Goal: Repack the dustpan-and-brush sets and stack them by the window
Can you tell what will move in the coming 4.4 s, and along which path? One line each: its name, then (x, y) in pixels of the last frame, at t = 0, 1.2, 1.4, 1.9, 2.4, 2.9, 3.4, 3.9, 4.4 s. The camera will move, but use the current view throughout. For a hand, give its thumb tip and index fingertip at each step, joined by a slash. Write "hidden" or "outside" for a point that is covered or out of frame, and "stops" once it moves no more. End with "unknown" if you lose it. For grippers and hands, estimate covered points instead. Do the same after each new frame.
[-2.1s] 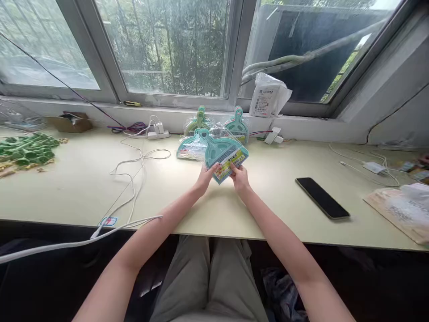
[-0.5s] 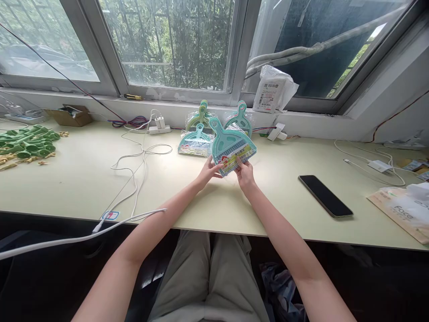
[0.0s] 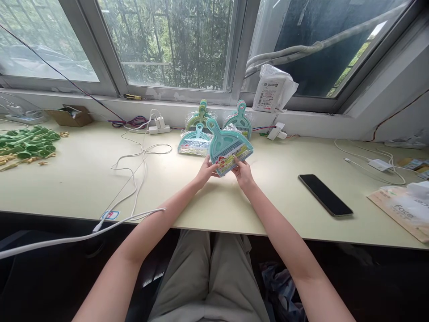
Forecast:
packaged teal dustpan-and-brush set: (230, 148) (224, 149) (215, 147) (218, 151) (221, 153) (222, 154) (224, 155) (227, 151) (225, 151)
left hand: (221, 164)/(218, 156) (216, 163)/(213, 153) (208, 160)/(205, 149) (207, 161)/(209, 157) (213, 165)/(215, 159) (215, 169)/(216, 160) (216, 169)/(217, 159) (221, 166)/(216, 155) (212, 159)/(212, 156)
right hand: (234, 157)/(234, 154) (235, 156)/(232, 160) (243, 160)/(241, 157) (238, 156)/(235, 155) (240, 155)/(238, 156) (239, 156)/(240, 158) (237, 159)/(239, 154) (238, 159)/(243, 159) (237, 160)/(239, 155)

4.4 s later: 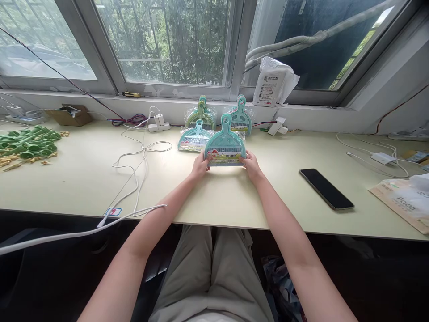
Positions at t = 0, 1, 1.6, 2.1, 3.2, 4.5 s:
packaged teal dustpan-and-brush set: (225, 147) (226, 145) (226, 144) (227, 144) (223, 144) (234, 122)
left hand: (212, 155)/(212, 153) (209, 157)/(211, 148) (211, 158)/(212, 148) (211, 154)/(211, 147) (206, 152)/(204, 145) (206, 154)/(208, 149)
right hand: (237, 156)/(239, 151) (234, 155)/(239, 152) (234, 155)/(239, 152) (234, 155)/(240, 153) (234, 155)/(236, 152) (245, 133)/(249, 129)

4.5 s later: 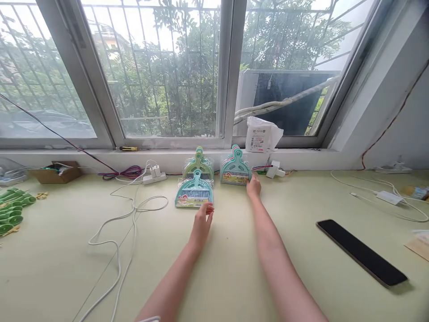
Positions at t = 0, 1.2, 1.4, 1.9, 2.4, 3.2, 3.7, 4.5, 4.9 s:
teal dustpan: (195, 191) (195, 191) (195, 191) (195, 191) (195, 191) (195, 191) (195, 194) (218, 207) (215, 203)
small teal brush with blue bristles: (196, 190) (196, 190) (196, 190) (196, 190) (196, 190) (196, 190) (196, 192) (218, 205) (214, 200)
colourful paper label card: (194, 202) (194, 202) (194, 202) (194, 202) (194, 202) (194, 202) (191, 205) (223, 226) (224, 217)
clear plastic bag: (195, 194) (195, 194) (195, 194) (195, 194) (195, 194) (195, 194) (195, 196) (219, 211) (217, 208)
left hand: (213, 213)/(214, 208) (211, 215)/(216, 214) (210, 215)/(217, 213) (210, 216)/(217, 214) (211, 216)/(217, 214) (208, 215)/(216, 214) (206, 213)/(211, 209) (212, 211)/(209, 211) (206, 206)/(206, 203)
right hand: (248, 181)/(250, 176) (251, 179)/(254, 180) (250, 180)/(253, 180) (250, 179)/(253, 180) (252, 180)/(252, 180) (254, 177)/(255, 174) (207, 200)/(210, 200) (236, 215)/(234, 207) (229, 216)/(227, 223)

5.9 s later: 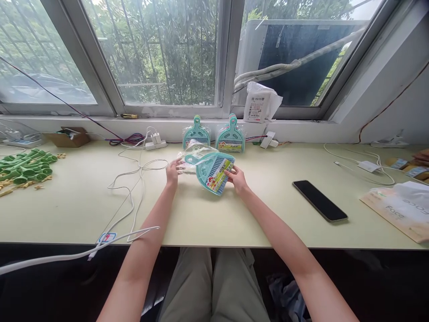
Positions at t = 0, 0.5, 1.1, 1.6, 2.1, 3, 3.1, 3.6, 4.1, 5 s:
teal dustpan: (213, 171) (218, 170) (213, 172) (212, 177) (215, 184) (217, 187) stops
small teal brush with blue bristles: (212, 169) (217, 168) (212, 170) (212, 176) (214, 183) (251, 166) (248, 172) (250, 182) stops
colourful paper label card: (221, 175) (224, 175) (219, 177) (255, 162) (298, 171) stops
clear plastic bag: (192, 157) (152, 165) (157, 165) stops
left hand: (176, 159)/(182, 160) (149, 174)/(135, 166) (203, 168)/(204, 168) (201, 167)/(204, 170) (206, 170)/(211, 176) (205, 171)/(207, 180) (205, 173)/(205, 183) (200, 171)/(202, 173) (200, 175)/(198, 177) (200, 175)/(200, 174)
right hand: (223, 170)/(225, 166) (227, 169)/(230, 166) (223, 170)/(223, 169) (259, 164)/(254, 163) (227, 168)/(223, 173) (248, 156)/(242, 161) (252, 159)/(248, 164) (252, 168)/(252, 170) (254, 168)/(253, 171) (251, 172)/(250, 172)

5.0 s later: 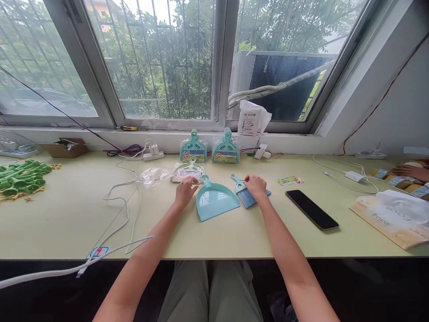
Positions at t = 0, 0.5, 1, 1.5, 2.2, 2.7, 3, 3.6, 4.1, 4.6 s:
teal dustpan: (216, 199) (216, 199) (215, 200) (219, 195) (232, 198) (230, 198) (231, 198) (229, 197) (226, 198) (223, 196)
small teal brush with blue bristles: (245, 191) (245, 191) (246, 194) (246, 190) (231, 199) (230, 200) (230, 200) (228, 199) (225, 198) (222, 196)
left hand: (197, 186)/(198, 184) (195, 181)/(196, 178) (199, 189)/(196, 196) (203, 192)/(199, 197) (209, 197)/(212, 188) (207, 193)/(213, 193) (207, 194)/(213, 194) (207, 193)/(211, 194) (203, 192)/(209, 193) (203, 187)/(209, 186)
right hand: (247, 182)/(246, 182) (245, 182)/(244, 182) (242, 187)/(246, 185) (241, 183)/(243, 182) (223, 197)/(224, 193) (219, 196)/(221, 194) (221, 196)/(222, 194) (219, 195)/(220, 194) (219, 190)/(221, 190) (224, 186)/(222, 186)

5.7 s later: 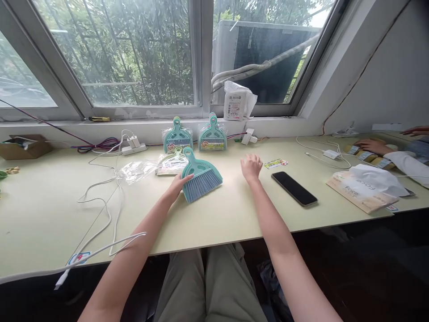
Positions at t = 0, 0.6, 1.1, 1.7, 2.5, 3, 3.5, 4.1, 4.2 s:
teal dustpan: (200, 177) (198, 177) (198, 177) (199, 175) (197, 175) (199, 176) (191, 163) (201, 163) (202, 163)
small teal brush with blue bristles: (199, 176) (197, 176) (197, 176) (199, 175) (196, 173) (198, 173) (190, 161) (199, 161) (200, 162)
colourful paper label card: (276, 164) (227, 171) (227, 170) (243, 168) (200, 185) (199, 185) (195, 169) (205, 168) (205, 168)
left hand: (194, 174)/(196, 171) (192, 173)/(191, 170) (191, 173)/(190, 171) (193, 179)/(193, 168) (193, 175)/(192, 166) (195, 182)/(193, 166) (189, 171)/(185, 160) (164, 169)/(159, 161) (156, 175)/(157, 170)
right hand: (241, 159)/(244, 156) (237, 169)/(242, 165) (235, 175)/(235, 170) (249, 176)/(250, 172) (209, 178)/(206, 177) (209, 177)/(207, 176) (207, 163)/(203, 162) (208, 168)/(208, 166) (208, 169)/(208, 166)

